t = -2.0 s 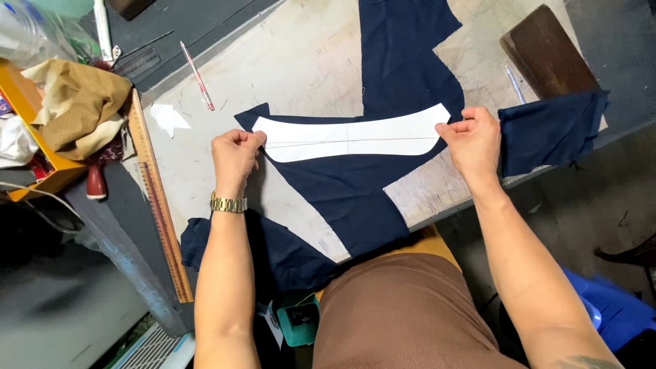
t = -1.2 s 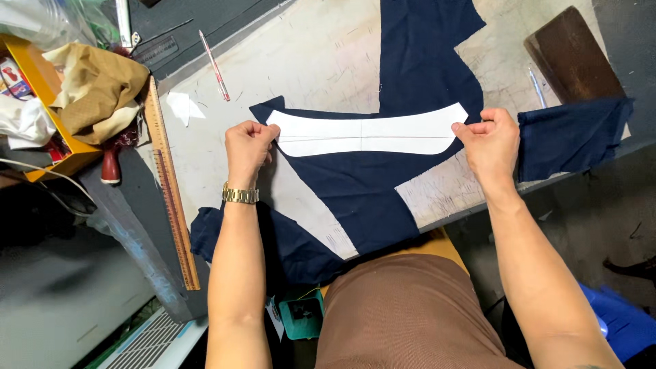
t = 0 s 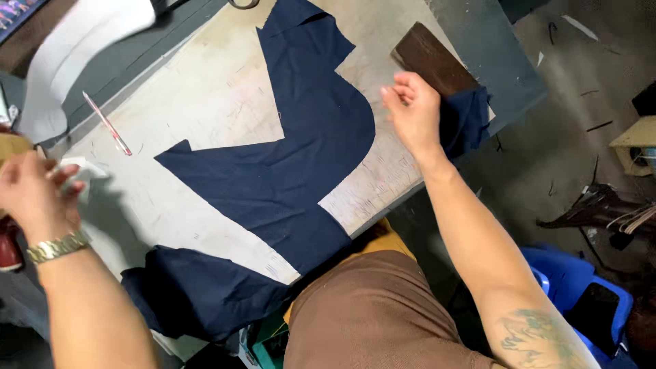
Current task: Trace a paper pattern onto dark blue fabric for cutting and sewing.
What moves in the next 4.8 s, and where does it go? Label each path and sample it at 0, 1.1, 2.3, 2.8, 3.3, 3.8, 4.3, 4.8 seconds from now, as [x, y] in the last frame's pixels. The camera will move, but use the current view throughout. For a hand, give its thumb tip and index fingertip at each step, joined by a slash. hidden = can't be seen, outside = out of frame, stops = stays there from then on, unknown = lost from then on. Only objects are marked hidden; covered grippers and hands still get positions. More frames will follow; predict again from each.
dark blue fabric: [282, 184] [280, 164] [276, 245] [258, 226] [289, 214] [266, 180] [258, 174] [263, 195]
left hand: [49, 154]/[40, 153] [244, 190]/[245, 187] [202, 328]/[190, 320] [244, 250]/[224, 237] [254, 218]/[254, 229] [160, 225]/[144, 213] [175, 226]/[169, 218] [155, 279]/[143, 265]
right hand: [384, 90]/[393, 80] [490, 50]/[488, 73] [274, 194]/[283, 189] [426, 52]/[441, 79] [508, 44]/[515, 36] [321, 133]/[326, 121] [337, 123]/[346, 122] [323, 91]/[322, 57]

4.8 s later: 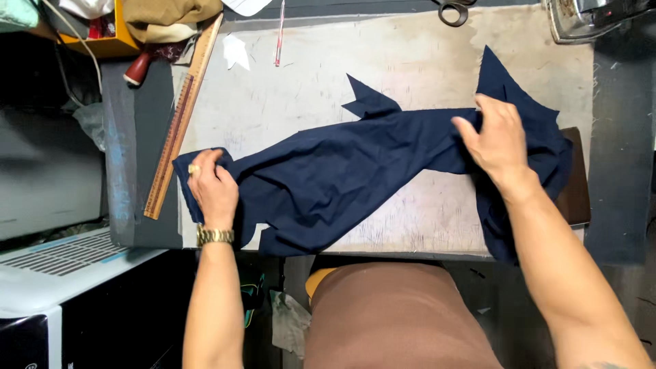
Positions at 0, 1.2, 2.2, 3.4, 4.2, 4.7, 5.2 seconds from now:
dark blue fabric: [348, 169] [414, 92] [365, 139] [371, 145] [348, 170] [333, 149] [318, 152]
left hand: [221, 170]/[222, 153] [259, 73]/[250, 95] [228, 178]/[228, 179] [319, 234]/[316, 245] [276, 136]/[259, 108] [175, 116]/[174, 122] [133, 104]/[134, 111]
right hand: [457, 126]/[477, 101] [570, 112]/[572, 138] [353, 234]/[369, 219] [495, 118]/[509, 106] [461, 145]/[473, 130] [436, 222]/[456, 219] [503, 198]/[524, 193]

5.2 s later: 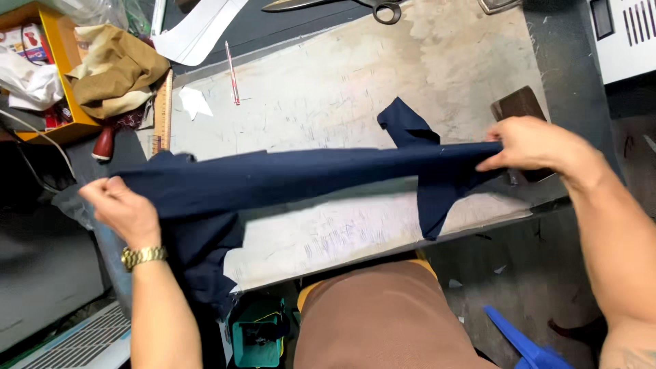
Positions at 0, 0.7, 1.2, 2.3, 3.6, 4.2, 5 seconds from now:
white paper collar pattern: [205, 25] [205, 25] [205, 25] [327, 200] [291, 161] [340, 189] [426, 139]
dark blue fabric: [297, 176] [320, 149] [308, 165] [312, 163] [350, 171] [351, 178] [351, 178]
left hand: [106, 182]/[110, 189] [242, 232]/[220, 218] [184, 143]/[192, 144] [266, 226]/[267, 227] [223, 182]/[218, 179] [335, 226]/[325, 211] [363, 175]/[346, 158]
right hand: [479, 171]/[497, 160] [443, 170]/[469, 160] [447, 150]/[455, 137] [365, 168]/[369, 157] [476, 134]/[484, 110] [369, 171]/[371, 162] [467, 119]/[481, 111]

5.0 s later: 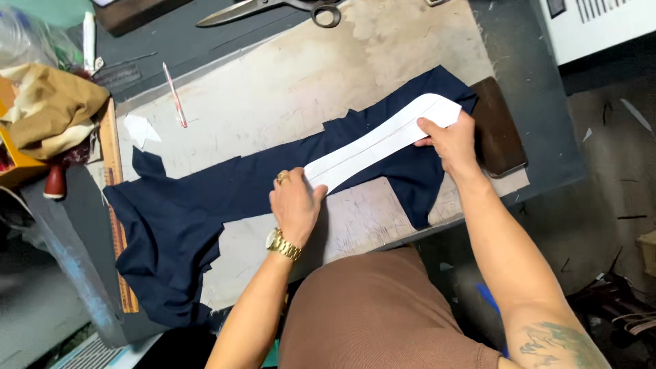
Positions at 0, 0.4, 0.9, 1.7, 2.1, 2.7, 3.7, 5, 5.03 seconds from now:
white paper collar pattern: [377, 145] [351, 143] [351, 143] [348, 146] [345, 146] [345, 147] [350, 149] [319, 252] [319, 252]
dark blue fabric: [277, 174] [277, 174] [277, 174] [277, 174] [277, 174] [277, 174] [277, 174] [233, 197] [233, 192]
left hand: [320, 187]/[301, 172] [288, 176]/[273, 163] [278, 174]/[273, 185] [280, 175]/[275, 182] [281, 174]/[276, 181] [281, 174]/[275, 182] [280, 178]/[269, 184] [176, 267]/[161, 260] [175, 264]/[157, 255]
right hand: [417, 119]/[432, 108] [420, 122]/[436, 100] [452, 86]/[451, 64] [414, 124]/[423, 100] [409, 127]/[414, 103] [403, 126]/[415, 97] [416, 131]/[425, 106] [291, 163]/[298, 163] [302, 150]/[305, 152]

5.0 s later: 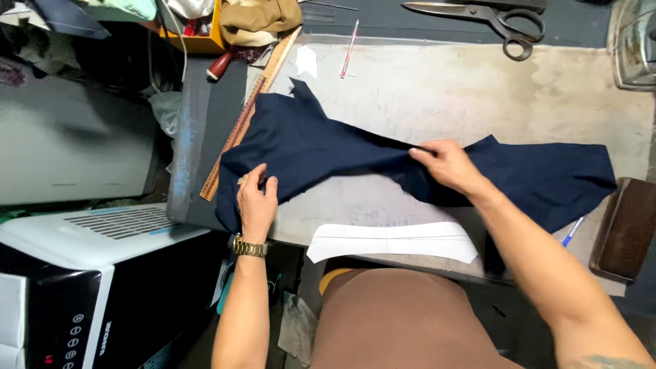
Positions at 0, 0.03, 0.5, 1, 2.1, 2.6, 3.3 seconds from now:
dark blue fabric: [354, 152] [356, 147] [417, 159] [429, 137] [435, 141] [430, 104] [379, 74]
left hand: [274, 180]/[267, 167] [275, 177]/[267, 162] [337, 132]/[335, 113] [309, 106]/[302, 97] [312, 157]/[308, 160] [277, 74]/[265, 89] [224, 46]/[216, 74]
right hand: [415, 152]/[417, 156] [432, 147]/[430, 150] [621, 141]/[622, 160] outside [462, 198]/[467, 222] [579, 117]/[594, 119] [557, 91]/[521, 65]

